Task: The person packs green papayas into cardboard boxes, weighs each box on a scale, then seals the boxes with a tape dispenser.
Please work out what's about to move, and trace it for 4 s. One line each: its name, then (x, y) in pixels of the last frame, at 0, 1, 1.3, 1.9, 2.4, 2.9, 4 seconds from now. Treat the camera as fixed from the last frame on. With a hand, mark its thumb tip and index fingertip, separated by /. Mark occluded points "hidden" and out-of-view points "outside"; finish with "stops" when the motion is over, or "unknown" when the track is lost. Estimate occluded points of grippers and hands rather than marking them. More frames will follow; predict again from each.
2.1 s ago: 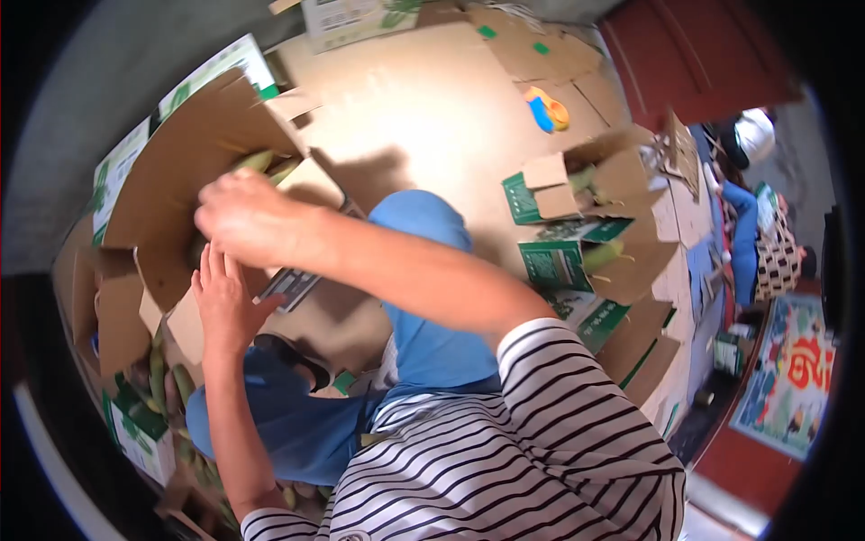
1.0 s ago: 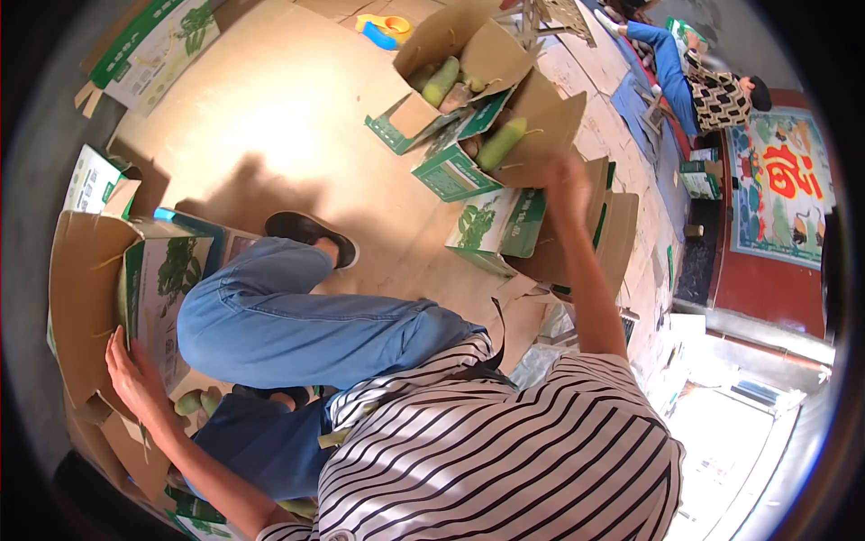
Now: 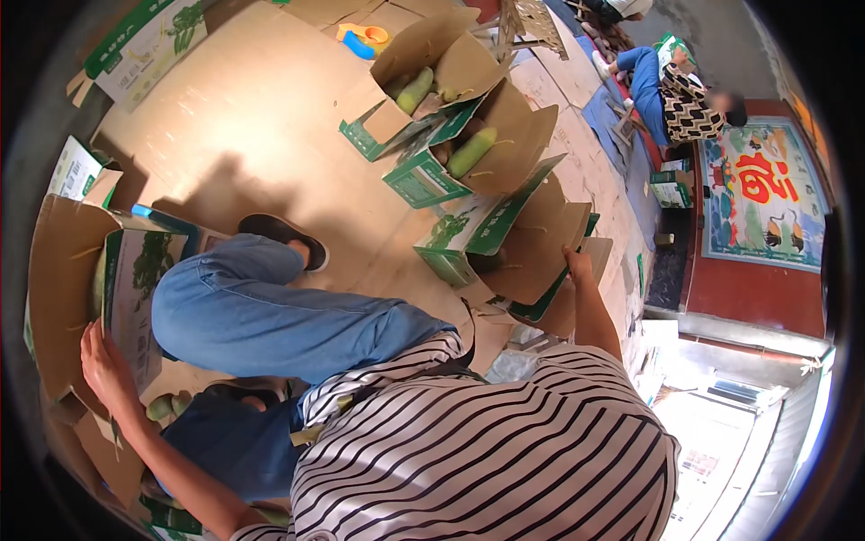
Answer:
green and white cardboard box: (108, 291) (107, 287) (107, 283) (102, 287) (102, 291) (94, 311) (340, 67)
green and white cardboard box: (511, 250) (477, 256) stops
green and white cardboard box: (466, 151) (470, 157) (476, 175) (438, 185) stops
green and white cardboard box: (416, 84) (416, 84) (416, 84) (427, 98) (412, 114) (429, 107) (429, 107)
left hand: (101, 333)/(95, 319) (98, 335)/(94, 319) (98, 332)/(91, 318) (102, 341)/(96, 327) (104, 339)/(98, 321) (106, 342)/(105, 340) (337, 93)/(348, 71)
right hand: (563, 245)/(564, 258) (530, 169)/(541, 176) (539, 183)/(549, 193) (471, 132)/(468, 134) (406, 129)/(403, 127) (42, 253)/(28, 239) (375, 3)/(375, 1)

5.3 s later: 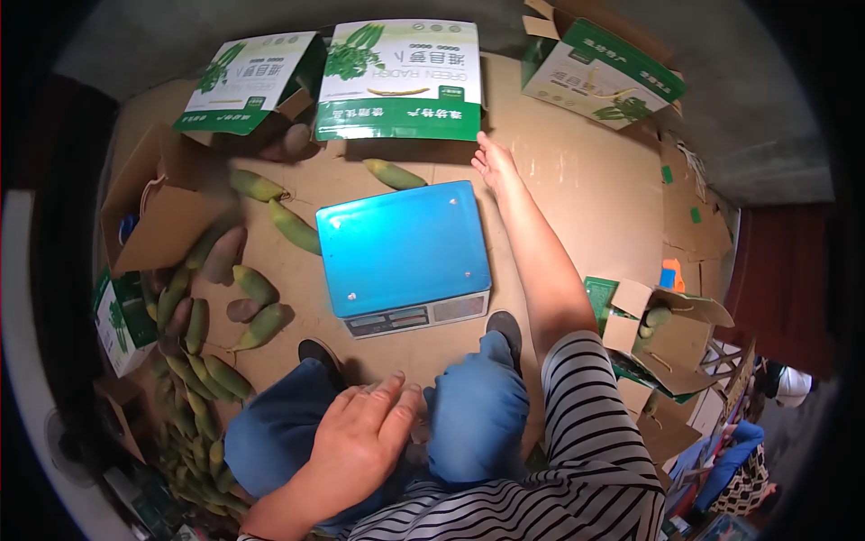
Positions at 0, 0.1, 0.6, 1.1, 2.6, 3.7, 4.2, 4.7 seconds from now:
green and white cardboard box: (401, 78) (401, 80) (393, 76) (392, 71) (386, 230) (355, 257) (336, 262) (337, 256)
green papaya: (262, 326) (262, 326) (262, 326) (262, 326) (262, 326) (262, 326) (264, 324) (263, 369)
left hand: (405, 425)/(415, 392) (399, 427)/(407, 395) (400, 435)/(400, 404) (380, 441)/(386, 407) (347, 347)/(342, 329) (287, 401)/(278, 394) (259, 332)/(255, 325) (282, 388)/(262, 378)
right hand: (478, 129)/(478, 136) (474, 118)/(468, 126) (453, 91)/(453, 95) (460, 96)/(449, 99) (447, 306)/(426, 296) (410, 321)/(397, 309) stops

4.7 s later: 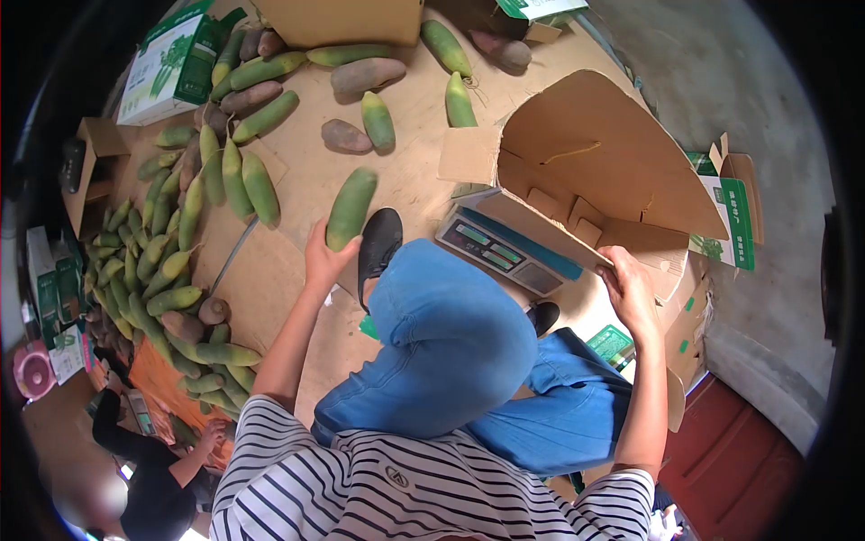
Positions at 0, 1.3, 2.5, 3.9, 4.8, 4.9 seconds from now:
green and white cardboard box: (588, 183) (564, 185) (576, 185) (566, 184) stops
green papaya: (350, 207) hidden hidden hidden (571, 200) (571, 200)
green papaya: (235, 180) (233, 176) (389, 192) stops
green papaya: (211, 164) (211, 164) (213, 153) (256, 165) hidden hidden
green papaya: (266, 116) (266, 116) (266, 116) (266, 116) (263, 144) (280, 139)
left hand: (358, 239)/(336, 215) (253, 200)/(241, 202) (216, 186)/(212, 177) (276, 181)/(265, 191) (316, 122)/(301, 109) (281, 141)/(266, 120)

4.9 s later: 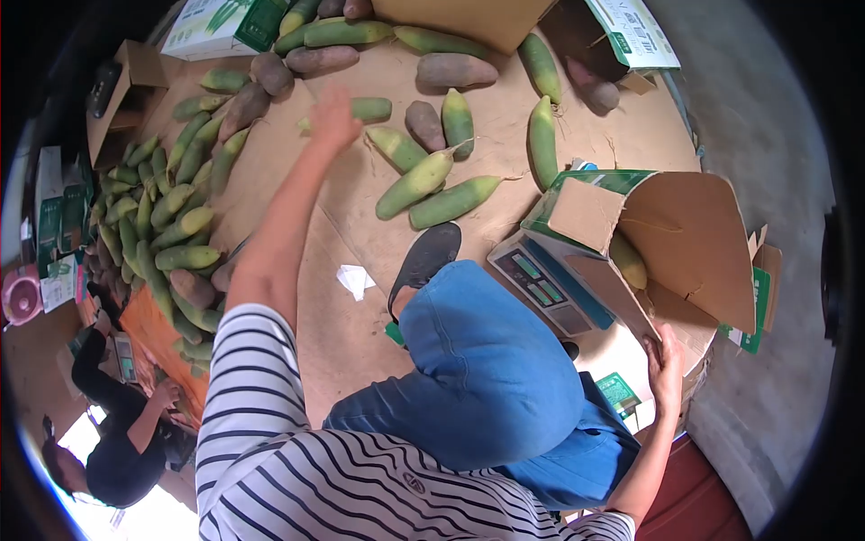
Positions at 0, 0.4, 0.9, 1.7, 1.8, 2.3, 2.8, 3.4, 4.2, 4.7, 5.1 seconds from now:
green and white cardboard box: (642, 250) (643, 255) (664, 257) (674, 265) (667, 263) (634, 262) (639, 249) (641, 255) (641, 241) (642, 246) (648, 262)
green papaya: (349, 114) (356, 117) (365, 175) (631, 295) (631, 295) hidden hidden hidden hidden hidden hidden
green papaya: hidden hidden hidden hidden (231, 322) (231, 322) (244, 321) (375, 185) (249, 165) stops
brown sweet potato: (229, 277) (229, 277) (229, 277) (229, 277) (229, 277) (229, 277) (229, 277) (229, 277) (360, 197) (338, 158) (338, 158)
brown sweet potato: (192, 287) (192, 287) (192, 287) (192, 287) (192, 287) (192, 287) (192, 287) (192, 287) (192, 287) (204, 284) (311, 242)
left hand: (353, 117)/(341, 89) (361, 133)/(334, 115) (368, 192)/(371, 195) (425, 268)/(423, 243) (387, 310)/(383, 292) (276, 325)/(266, 327) (243, 312)/(235, 321) (304, 231)/(286, 217) (305, 229)/(282, 211) (216, 273)/(215, 284) (320, 248)/(313, 250)
right hand: (649, 340)/(653, 328) (651, 337)/(657, 325) (648, 340)/(654, 328) (646, 341)/(653, 331) (647, 343)/(654, 331) (652, 331)/(656, 316) (658, 331)/(666, 312) (659, 333)/(668, 313) (659, 334)/(668, 314) (662, 336)/(672, 316) (650, 337)/(655, 322)

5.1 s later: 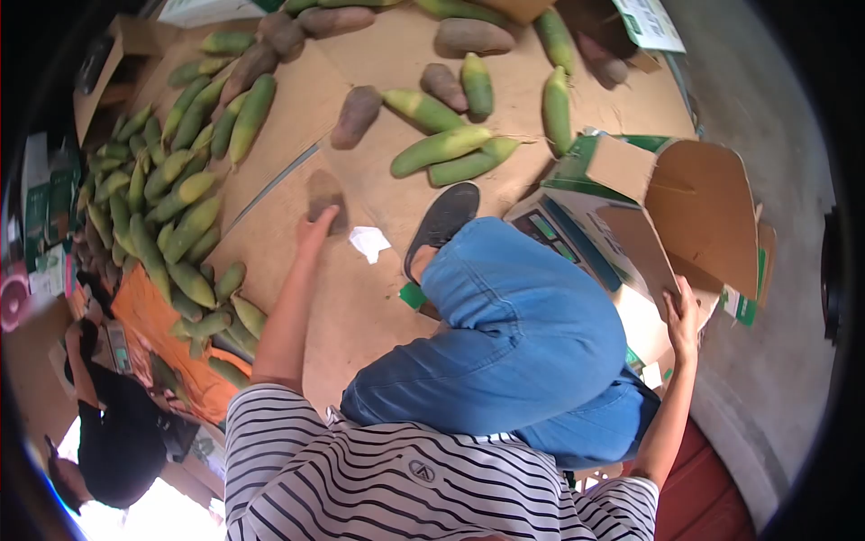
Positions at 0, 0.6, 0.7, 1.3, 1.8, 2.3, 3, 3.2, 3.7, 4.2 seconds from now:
green and white cardboard box: (662, 223) (699, 228) (693, 233) (654, 215) (646, 216) (653, 210) (647, 211) (649, 212) (654, 217) (684, 219)
brown sweet potato: (326, 202) (684, 233) (633, 190) stops
green papaya: (192, 227) (192, 227) (192, 227) (192, 227) (190, 229) (194, 236) (353, 170) (361, 153) stops
green papaya: (182, 196) (182, 196) (182, 196) (182, 196) (182, 196) (182, 196) (182, 196) (182, 196) (201, 195) (399, 109)
left hand: (336, 207)/(326, 212) (703, 278)/(742, 236) (690, 255)/(717, 212) (320, 258)/(308, 246) (220, 230)/(212, 219) (200, 227)/(196, 214) (294, 177)/(281, 161) (222, 190)/(218, 177) (248, 164)/(248, 158) (388, 97)/(397, 77)

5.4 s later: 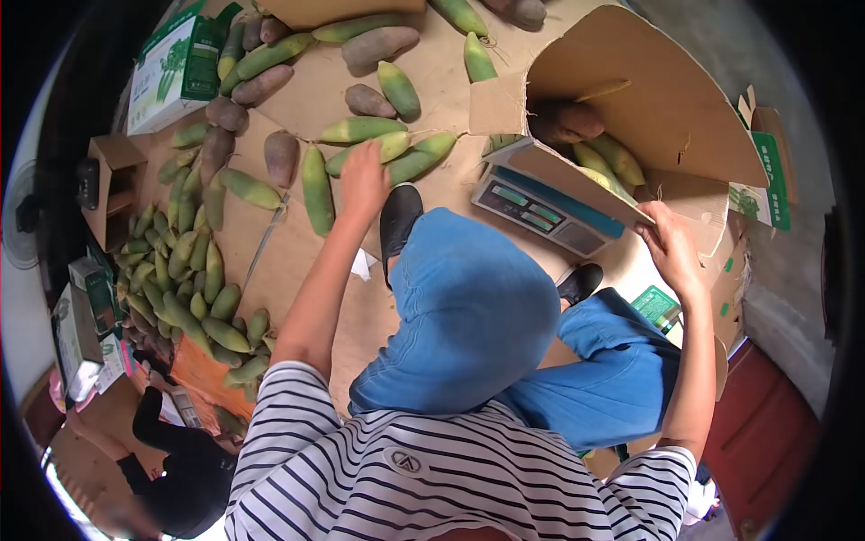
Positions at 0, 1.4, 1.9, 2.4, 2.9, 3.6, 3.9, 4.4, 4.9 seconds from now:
green and white cardboard box: (615, 128) (635, 144) (608, 131) (634, 138) (639, 140) (620, 130) (628, 141) (649, 153) (682, 200)
green papaya: (420, 157) (420, 157) (420, 157) (420, 157) (420, 157) (414, 160) (388, 147) (671, 167) (655, 218)
pale green papaya: (368, 153) (612, 192) (612, 192) (612, 192) (612, 192) (612, 192) (612, 192) hidden hidden
green papaya: (316, 189) (316, 189) (323, 177) (369, 138) (578, 157) (578, 157) (578, 157) (578, 157) hidden
left hand: (385, 167)/(379, 141) (366, 199)/(362, 194) (344, 204)/(321, 200) (402, 204)/(380, 161) (487, 132)/(480, 92) (419, 170)/(418, 143) (407, 171)/(384, 138) (598, 182)/(573, 108) (582, 352)/(599, 322)
right hand: (640, 227)/(643, 214) (640, 235)/(644, 219) (640, 229)/(641, 216) (641, 232)/(645, 218) (642, 235)/(645, 222) (639, 232)/(641, 218) (642, 235)/(644, 221) (645, 236)/(648, 229) (685, 243)/(694, 230)

